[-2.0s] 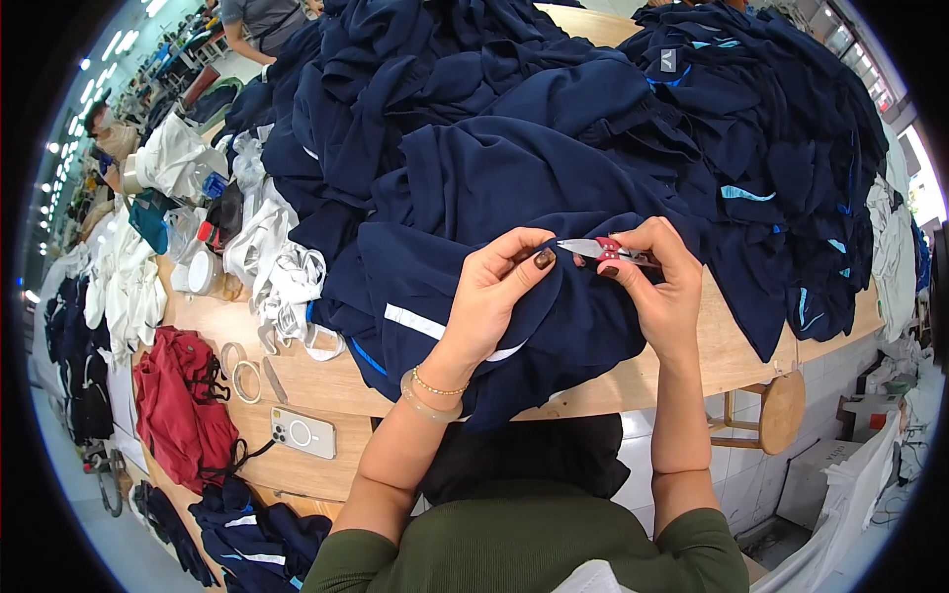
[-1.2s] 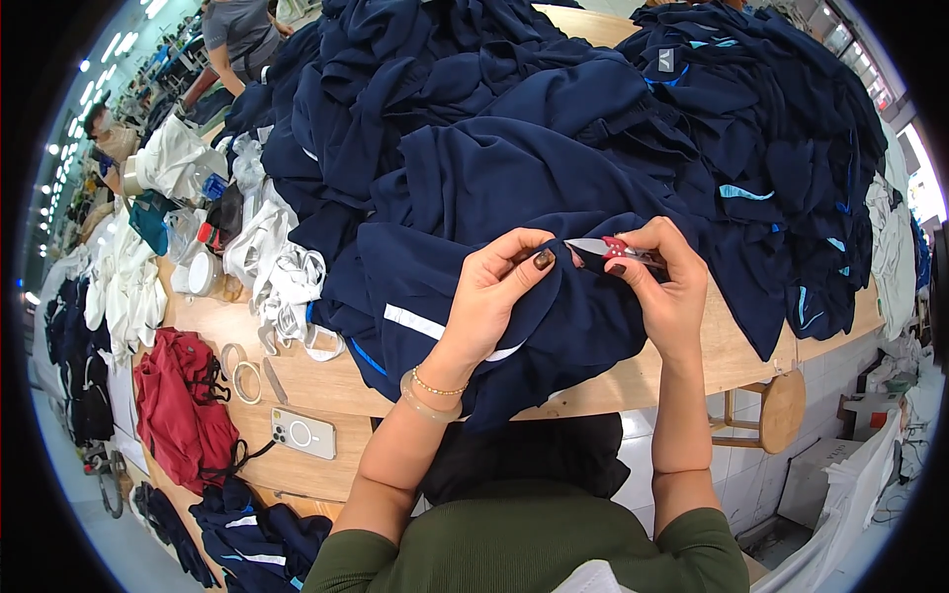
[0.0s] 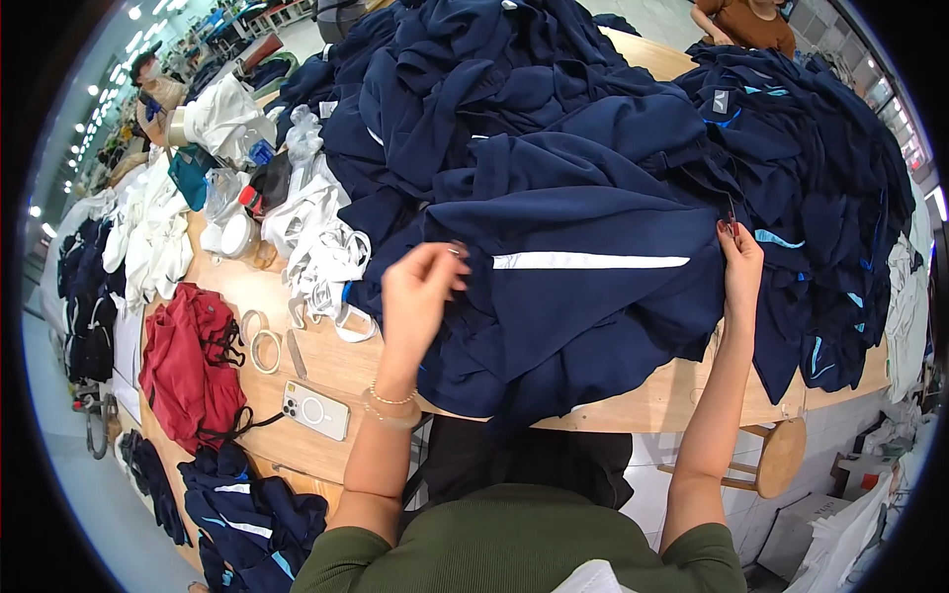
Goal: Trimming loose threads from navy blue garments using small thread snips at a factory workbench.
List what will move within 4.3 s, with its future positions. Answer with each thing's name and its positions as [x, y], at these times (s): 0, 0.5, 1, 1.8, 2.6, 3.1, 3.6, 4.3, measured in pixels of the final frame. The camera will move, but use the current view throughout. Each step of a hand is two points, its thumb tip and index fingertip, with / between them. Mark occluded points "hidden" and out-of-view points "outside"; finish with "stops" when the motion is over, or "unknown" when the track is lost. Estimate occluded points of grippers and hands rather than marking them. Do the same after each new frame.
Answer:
red-handled thread snips: [733, 222] [777, 216] [585, 218] [790, 211] [769, 269] [635, 286] [592, 240] [648, 296]
navy garment with white stripe: [564, 289] [567, 270] [570, 281] [599, 282] [596, 287] [560, 286] [546, 266] [558, 275]
left hand: [447, 246]/[455, 248] [471, 182]/[484, 202] [523, 177]/[551, 192] [504, 221]/[498, 196] [480, 242]/[485, 238] [492, 249]/[486, 224] [563, 291]/[590, 273] [501, 245]/[516, 238]
right hand: [721, 223]/[717, 233] [760, 213]/[746, 209] [570, 216]/[564, 173] [758, 192]/[756, 201] [735, 274]/[728, 263] [615, 262]/[618, 236] [586, 234]/[584, 210] [614, 287]/[615, 272]

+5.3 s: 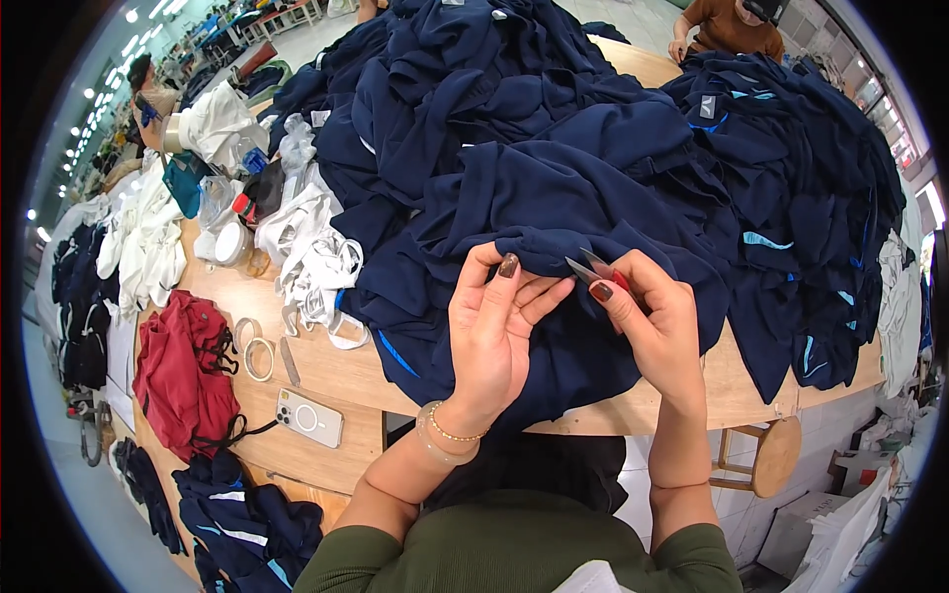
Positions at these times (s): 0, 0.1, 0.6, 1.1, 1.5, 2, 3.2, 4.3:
red-handled thread snips: [605, 276] [605, 275] [641, 263] [631, 263] stops
right hand: [593, 285]/[605, 293] [593, 283]/[604, 292] [630, 263]/[631, 266] [629, 254]/[634, 250] [619, 256]/[641, 249] [619, 259]/[638, 251] [622, 261]/[634, 259] [620, 259]/[628, 256]

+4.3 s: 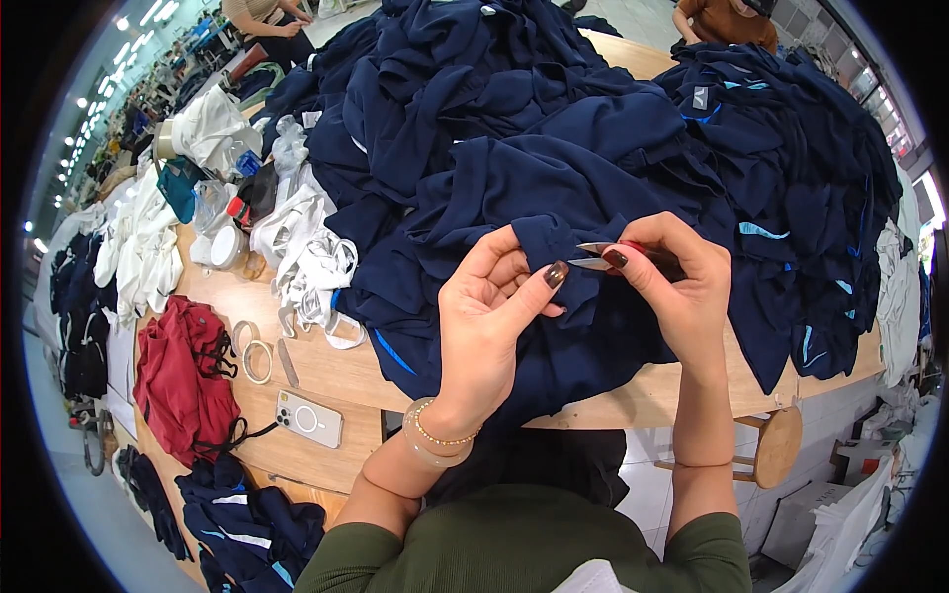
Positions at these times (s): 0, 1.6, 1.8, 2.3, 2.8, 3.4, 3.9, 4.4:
red-handled thread snips: [620, 256] [619, 257] [618, 262] [650, 248] [670, 238] [634, 258] [633, 256] [625, 256]
right hand: [613, 251]/[621, 248] [609, 251]/[617, 251] [619, 241]/[616, 251] [596, 276]/[617, 238] [628, 239]/[632, 235] [622, 260]/[643, 257] [618, 260]/[640, 256] [608, 259]/[622, 259]

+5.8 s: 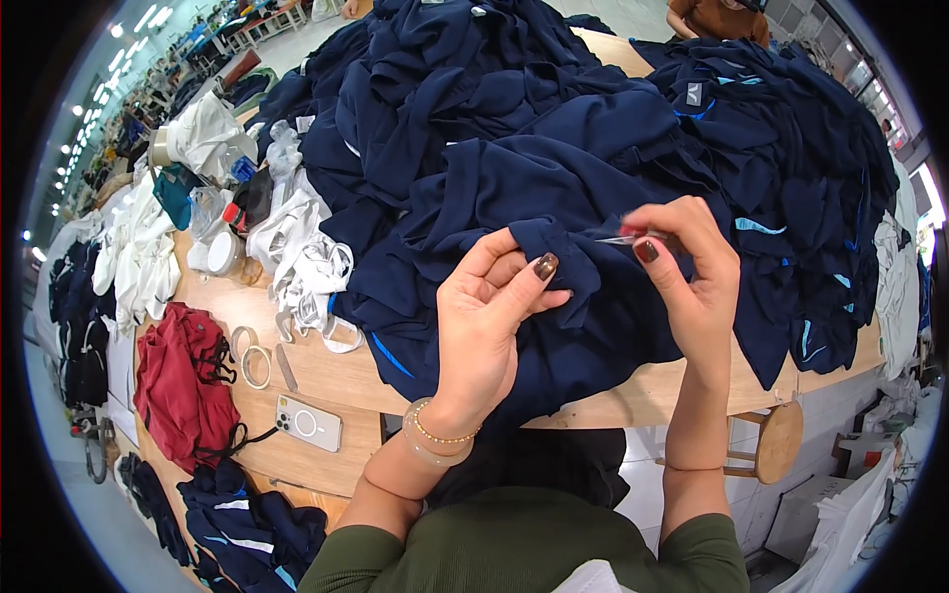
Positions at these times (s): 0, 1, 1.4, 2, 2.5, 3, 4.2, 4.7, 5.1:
red-handled thread snips: [635, 237] [618, 256] [627, 251] [623, 250] [627, 268] [667, 251] [646, 238] [637, 249] [625, 241]
left hand: [539, 265]/[538, 228] [538, 266]/[540, 229] [539, 265]/[540, 229] [542, 263]/[545, 229] [523, 254]/[538, 235] [514, 245]/[527, 233] [511, 242]/[519, 234] [515, 237]/[522, 228] [521, 238]/[528, 232]
right hand: [631, 245]/[637, 237] [606, 272]/[626, 239] [613, 268]/[634, 235] [607, 267]/[628, 236] [577, 277]/[595, 228] [644, 244]/[657, 218] [616, 253]/[651, 235] [614, 261]/[645, 236] [605, 253]/[637, 226]

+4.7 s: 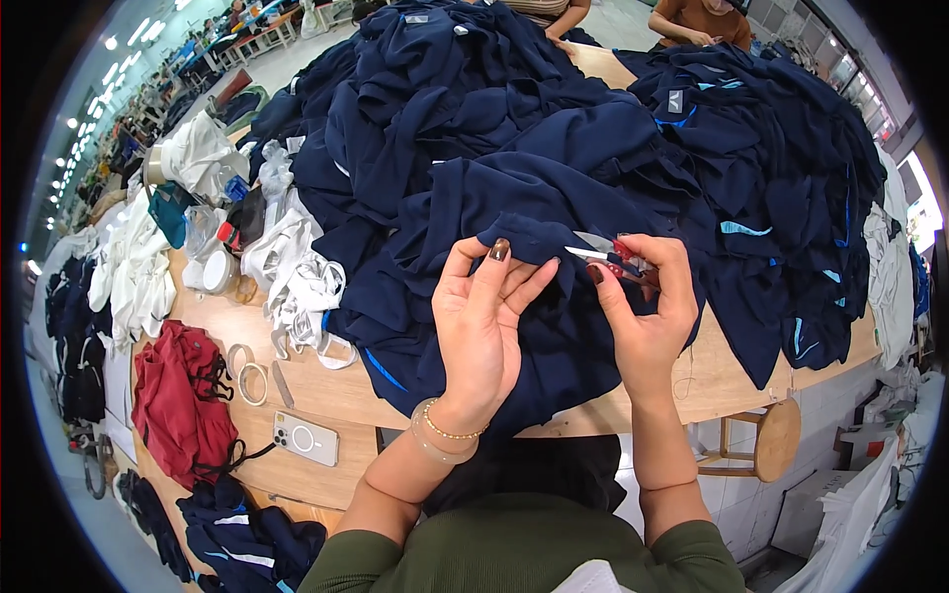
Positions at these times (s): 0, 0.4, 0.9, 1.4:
red-handled thread snips: [615, 258] [604, 250] [639, 255] [638, 227]
right hand: [594, 270]/[623, 244] [585, 263]/[614, 235] [573, 267]/[601, 221] [617, 223]/[629, 222]

